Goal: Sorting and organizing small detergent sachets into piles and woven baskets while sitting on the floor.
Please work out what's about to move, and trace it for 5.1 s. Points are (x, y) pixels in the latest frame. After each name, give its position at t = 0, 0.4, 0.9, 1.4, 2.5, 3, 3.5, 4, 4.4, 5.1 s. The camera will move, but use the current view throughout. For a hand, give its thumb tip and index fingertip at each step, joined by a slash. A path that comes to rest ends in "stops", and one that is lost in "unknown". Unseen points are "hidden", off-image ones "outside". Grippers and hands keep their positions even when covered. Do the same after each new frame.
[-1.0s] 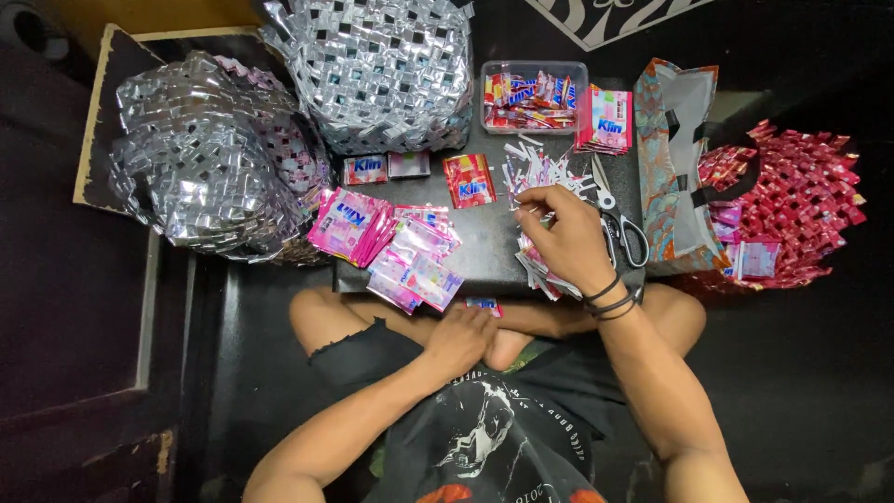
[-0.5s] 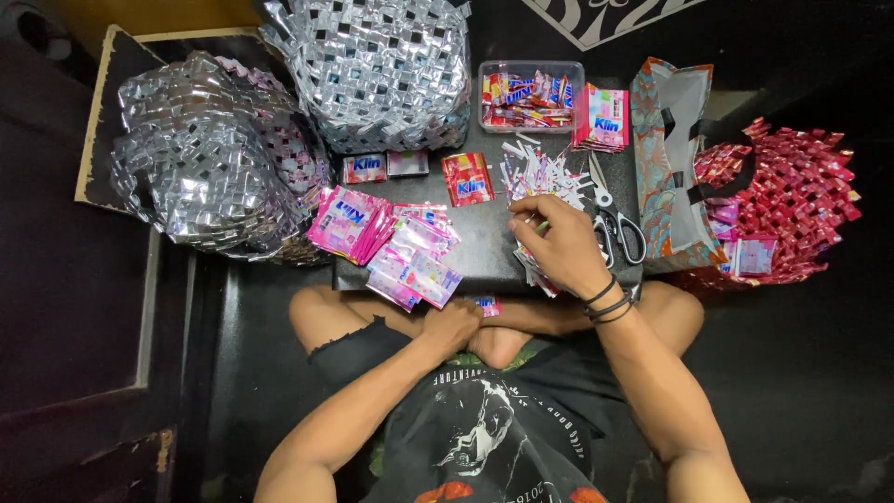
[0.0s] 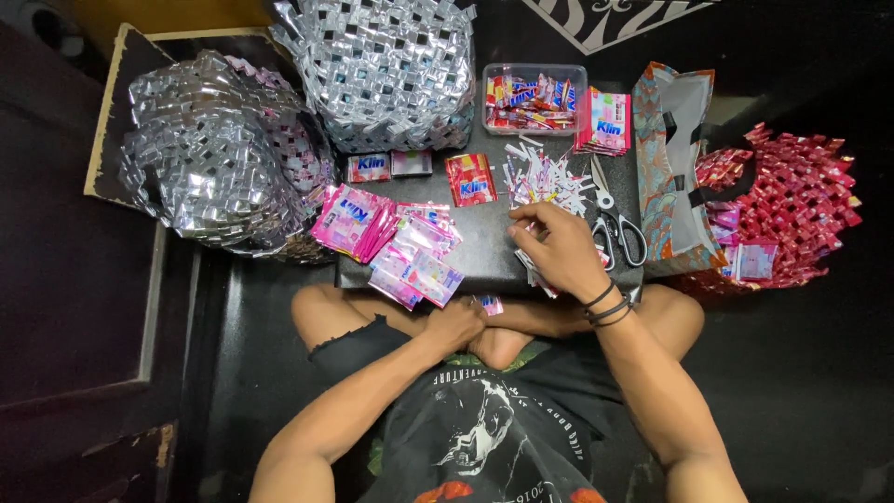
pink Klin detergent sachet: (486, 305) (513, 355) (548, 201) (615, 113) (604, 120) stops
pink Klin detergent sachet: (434, 279) (434, 279) (434, 279) (434, 279) (437, 279) (450, 231) (451, 235) (460, 249) (476, 263) (498, 250)
left hand: (475, 318)/(476, 323) (493, 361)/(501, 358) (520, 262)/(530, 253) (453, 247)/(444, 242) (442, 299)/(442, 283) (436, 228)/(437, 220) (426, 228)/(429, 224) (451, 231)/(442, 213) (475, 242)/(477, 237) (477, 238)/(475, 243)
right hand: (513, 231)/(512, 216) (521, 233)/(519, 219) (547, 221)/(551, 206) (636, 119)/(645, 104) (486, 218)/(482, 200) (454, 245)/(462, 211) (469, 228)/(472, 225) (476, 240)/(477, 227) (494, 237)/(492, 236) (510, 219)/(515, 203)

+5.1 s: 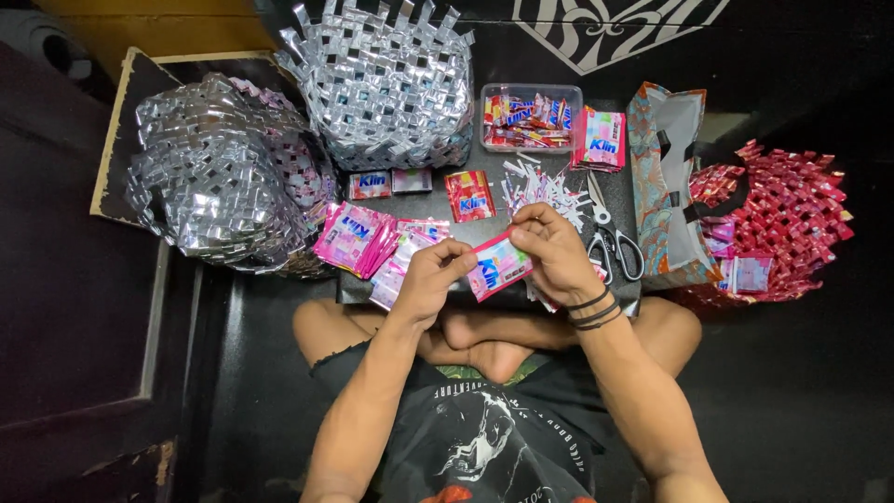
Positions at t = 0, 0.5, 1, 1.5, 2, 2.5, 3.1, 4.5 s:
pink Klin detergent sachet: (499, 264) (496, 247) (492, 252) (488, 257) (484, 257) (484, 258) (481, 261) (508, 227)
left hand: (479, 254)/(476, 259) (487, 249)/(490, 229) (489, 249)/(493, 236) (494, 260)/(495, 245) (491, 264)/(486, 250) (491, 259)/(492, 247) (484, 264)/(480, 256) (488, 246)/(477, 229)
right hand: (510, 235)/(515, 219) (519, 230)/(522, 217) (508, 243)/(507, 228) (514, 249)/(510, 245) (504, 262)/(502, 241) (508, 257)/(502, 249) (511, 258)/(505, 254) (523, 250)/(533, 248)

